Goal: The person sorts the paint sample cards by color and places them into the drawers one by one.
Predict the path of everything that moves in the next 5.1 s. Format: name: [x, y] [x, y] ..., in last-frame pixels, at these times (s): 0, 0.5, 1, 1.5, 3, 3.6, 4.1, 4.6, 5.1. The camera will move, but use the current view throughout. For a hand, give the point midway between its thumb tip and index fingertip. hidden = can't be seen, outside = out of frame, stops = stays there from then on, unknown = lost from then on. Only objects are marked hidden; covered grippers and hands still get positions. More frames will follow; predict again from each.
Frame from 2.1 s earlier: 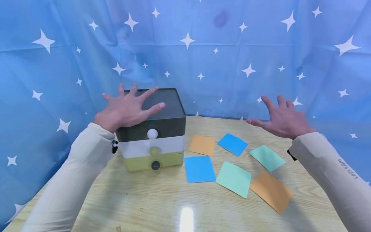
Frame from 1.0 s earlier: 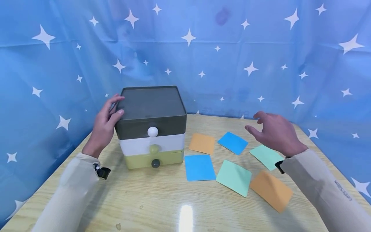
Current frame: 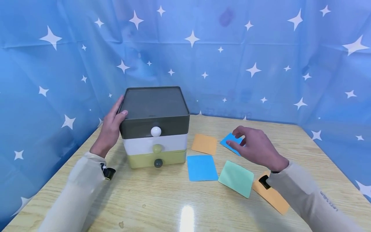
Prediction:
dark gray drawer with white knob: [155, 128] [155, 128] [155, 128] [155, 128] [155, 127] [154, 130] [153, 147] [152, 152] [153, 152]
right hand: [235, 142] [227, 146] [212, 148] [183, 147] [158, 133] [157, 136] [156, 155] [155, 161] [160, 166]

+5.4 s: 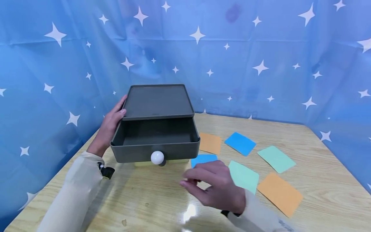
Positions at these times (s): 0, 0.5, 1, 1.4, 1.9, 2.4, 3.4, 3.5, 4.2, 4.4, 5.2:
blue paint sample card: [204, 160] [204, 160] [204, 160] [205, 173] [206, 167] [212, 161] [220, 141] [221, 139] [206, 132] [194, 135] [170, 136]
right hand: [187, 182] [206, 179] [205, 170] [206, 174] [207, 170] [213, 164] [221, 147] [221, 146] [206, 138] [196, 140] [172, 143]

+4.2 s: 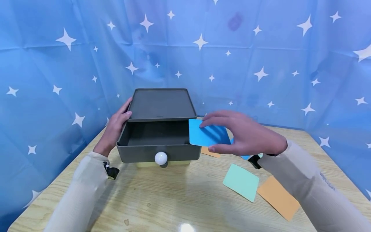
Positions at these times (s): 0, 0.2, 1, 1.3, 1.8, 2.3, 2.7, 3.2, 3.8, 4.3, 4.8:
blue paint sample card: [209, 133] [198, 136] [173, 137] stops
blue paint sample card: [248, 157] [248, 157] [248, 157] [248, 157] [248, 157] [248, 157] [248, 157] [237, 148] [238, 149] [240, 143] [233, 136]
right hand: [208, 139] [199, 141] [176, 143] [177, 137] [186, 134] [219, 126] [230, 140] [240, 149] [240, 150] [242, 145] [234, 137]

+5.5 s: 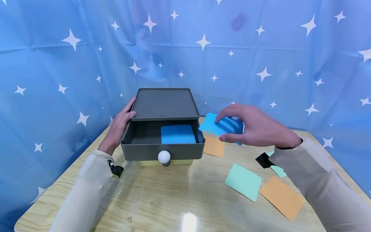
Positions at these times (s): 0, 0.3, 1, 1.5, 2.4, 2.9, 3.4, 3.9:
dark gray drawer with white knob: [163, 151] [163, 151] [163, 151] [163, 151] [163, 151] [163, 151] [164, 148] [165, 130]
blue paint sample card: [221, 128] [209, 132] [182, 133] [176, 136] [178, 134] [178, 134] [178, 134] hidden
right hand: [222, 131] [211, 136] [186, 139] [179, 136] [176, 137] [166, 164] [166, 158] [169, 137]

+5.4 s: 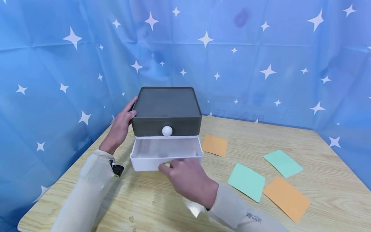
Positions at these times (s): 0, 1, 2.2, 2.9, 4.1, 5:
white drawer with green knob: [167, 164] [167, 174] stops
orange paint sample card: [215, 146] [215, 146] [215, 145] [216, 142] [216, 147] [183, 158]
right hand: [174, 169] [209, 153] [221, 148] [224, 145] [224, 155] [193, 165]

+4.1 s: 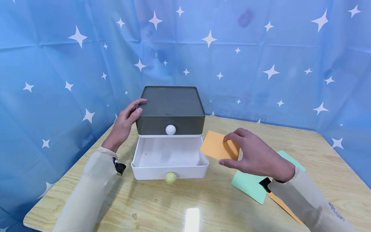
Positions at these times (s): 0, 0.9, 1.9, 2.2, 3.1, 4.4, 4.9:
orange paint sample card: [220, 146] [187, 157] [180, 152] stops
orange paint sample card: [283, 206] [283, 206] [283, 206] [283, 206] [283, 206] [287, 194] [272, 182]
right hand: [227, 154] [196, 164] [194, 156] [193, 157] [274, 186] [287, 194] [270, 183]

